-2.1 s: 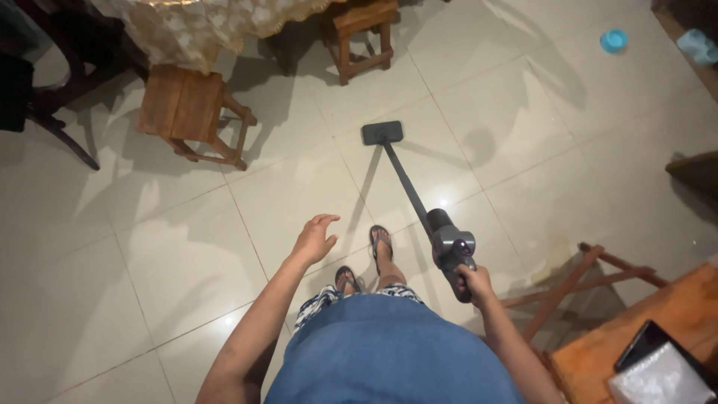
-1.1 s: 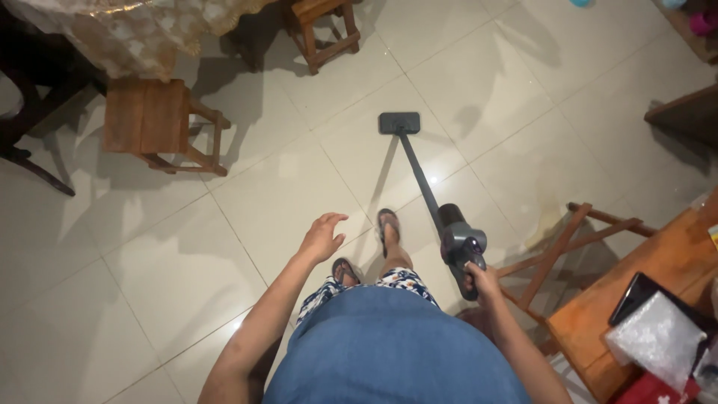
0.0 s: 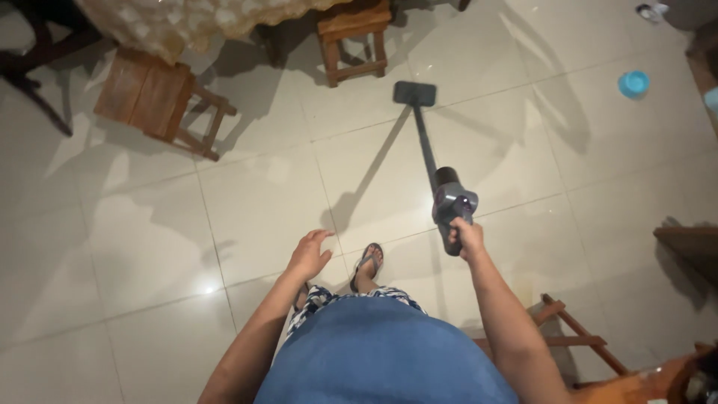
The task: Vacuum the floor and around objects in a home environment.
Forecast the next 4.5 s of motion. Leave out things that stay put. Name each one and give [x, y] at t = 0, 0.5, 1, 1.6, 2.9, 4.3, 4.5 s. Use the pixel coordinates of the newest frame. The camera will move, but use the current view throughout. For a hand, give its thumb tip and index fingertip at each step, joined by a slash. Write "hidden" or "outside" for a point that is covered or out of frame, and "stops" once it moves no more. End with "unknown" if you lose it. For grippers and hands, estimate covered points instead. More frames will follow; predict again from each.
grey cordless stick vacuum: [441, 182] [431, 221] [388, 281] [340, 278] [289, 174] [198, 97] [194, 76]
left hand: [330, 252]/[331, 233] [311, 273]/[314, 252] [259, 329]/[265, 308] [242, 336]/[243, 315] [240, 293]/[230, 276] [141, 195]/[137, 177] [136, 166]/[132, 149]
right hand: [452, 221]/[454, 224] [453, 270]/[455, 273] [413, 338]/[416, 343] [376, 326]/[380, 334] [328, 198]/[330, 200] [224, 127]/[227, 129] [218, 109]/[221, 111]

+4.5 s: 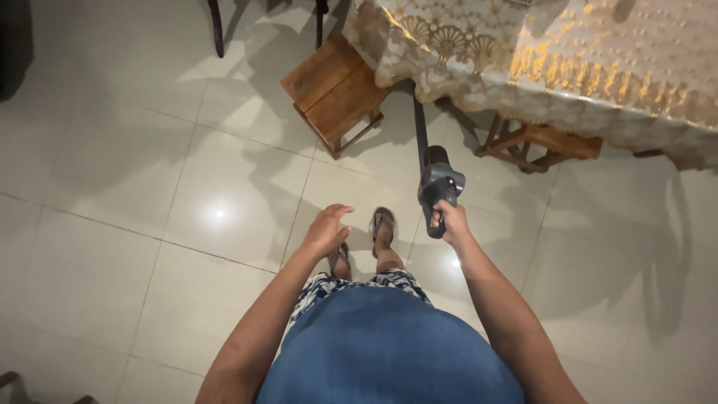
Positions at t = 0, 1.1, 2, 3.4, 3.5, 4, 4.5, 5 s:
grey cordless stick vacuum: [433, 162] [424, 165] [398, 280] [415, 380] [399, 371] [335, 394] outside [318, 375]
left hand: [348, 230]/[351, 209] [328, 234]/[333, 213] [293, 312]/[303, 294] outside/[334, 389] outside/[318, 392] outside/[222, 401] outside outside/[204, 382]
right hand: [436, 204]/[436, 207] [429, 208]/[430, 211] [406, 331]/[407, 338] outside outside outside outside outside

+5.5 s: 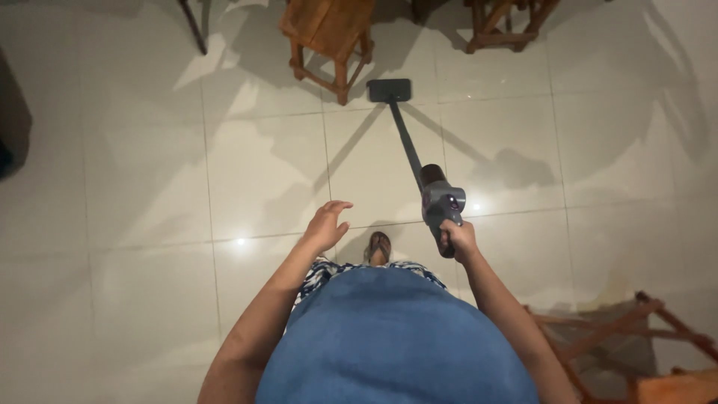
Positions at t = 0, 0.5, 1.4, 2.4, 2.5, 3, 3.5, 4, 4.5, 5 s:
grey cordless stick vacuum: [427, 178] [382, 212] [321, 316] [227, 376] [210, 374] [142, 382] [87, 400] [87, 391] [151, 357] [219, 329]
left hand: [348, 225]/[350, 205] [268, 197]/[278, 180] [244, 283]/[257, 269] [140, 311]/[163, 301] [123, 298]/[144, 289] [90, 305]/[115, 299] [36, 347]/[64, 344] [18, 331]/[41, 330] [82, 254]/[106, 253] [131, 221]/[154, 219]
right hand: [442, 224]/[445, 232] [386, 268]/[386, 277] [306, 384]/[304, 391] outside outside outside outside outside [97, 385]/[91, 388] [173, 351]/[169, 353]

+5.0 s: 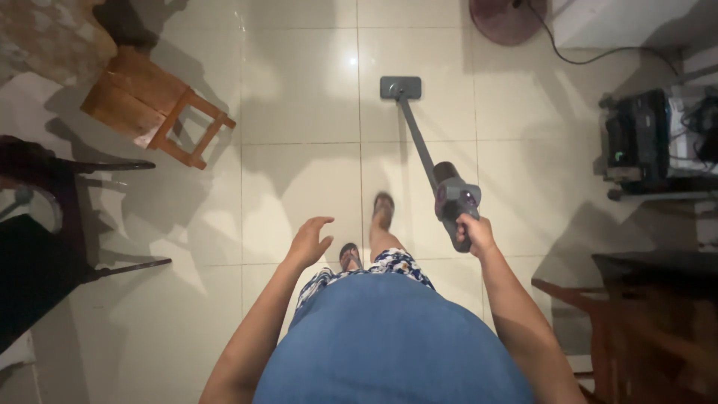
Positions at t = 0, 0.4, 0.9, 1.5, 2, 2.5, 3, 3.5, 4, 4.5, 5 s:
grey cordless stick vacuum: [441, 176] [442, 110] [443, 53] [378, 23] outside outside outside outside outside outside outside
left hand: [330, 239]/[330, 220] [329, 173]/[327, 156] [336, 115]/[334, 99] [253, 57]/[257, 42] outside outside outside outside outside outside outside
right hand: [459, 218]/[461, 222] [460, 149]/[463, 153] [460, 91]/[463, 94] [374, 61]/[374, 67] [356, 16]/[356, 21] [350, 23]/[348, 27] [319, 36]/[316, 40] outside outside outside outside

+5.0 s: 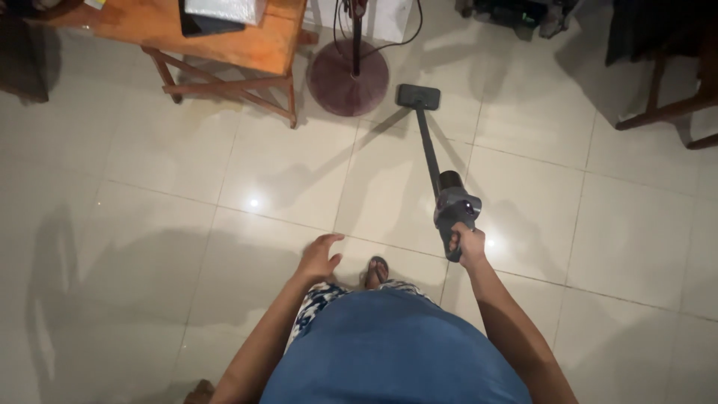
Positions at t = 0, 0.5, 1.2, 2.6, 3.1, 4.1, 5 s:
grey cordless stick vacuum: [444, 185] [418, 145] [424, 120] [413, 144] [422, 165] [491, 151] [548, 91]
pink pedestal fan: [353, 56] [353, 56] [353, 56] [400, 51] [400, 25] [448, 32] [497, 29]
left hand: [339, 256]/[340, 237] [307, 132]/[314, 114] [341, 25]/[340, 9] outside outside outside outside
right hand: [454, 226]/[456, 231] [425, 187]/[425, 192] [428, 169]/[427, 172] [396, 196]/[393, 200] [401, 218]/[398, 223] [477, 202]/[476, 207] [533, 134]/[531, 139]

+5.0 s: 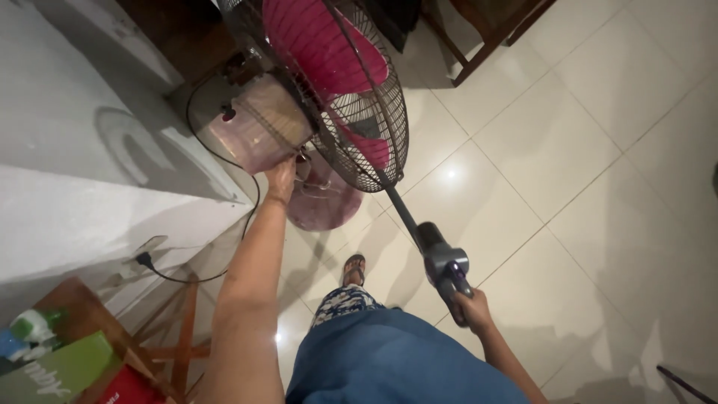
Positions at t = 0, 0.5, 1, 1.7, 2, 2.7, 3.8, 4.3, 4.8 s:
grey cordless stick vacuum: [424, 238] [426, 224] [442, 231] [449, 237] [450, 240] [480, 286] outside outside outside
pink pedestal fan: [309, 121] [325, 117] [329, 103] [330, 100] [332, 94] [305, 126] stops
left hand: [295, 154]/[290, 143] [310, 138]/[301, 127] [297, 120]/[294, 108] [290, 122]/[294, 104] [313, 118]/[305, 109] [367, 297]/[350, 278] outside/[390, 400] outside outside
right hand: [455, 295]/[458, 304] [457, 281]/[461, 288] [473, 293]/[476, 299] [480, 298]/[482, 304] [484, 299]/[487, 306] [520, 337]/[523, 345] outside outside outside

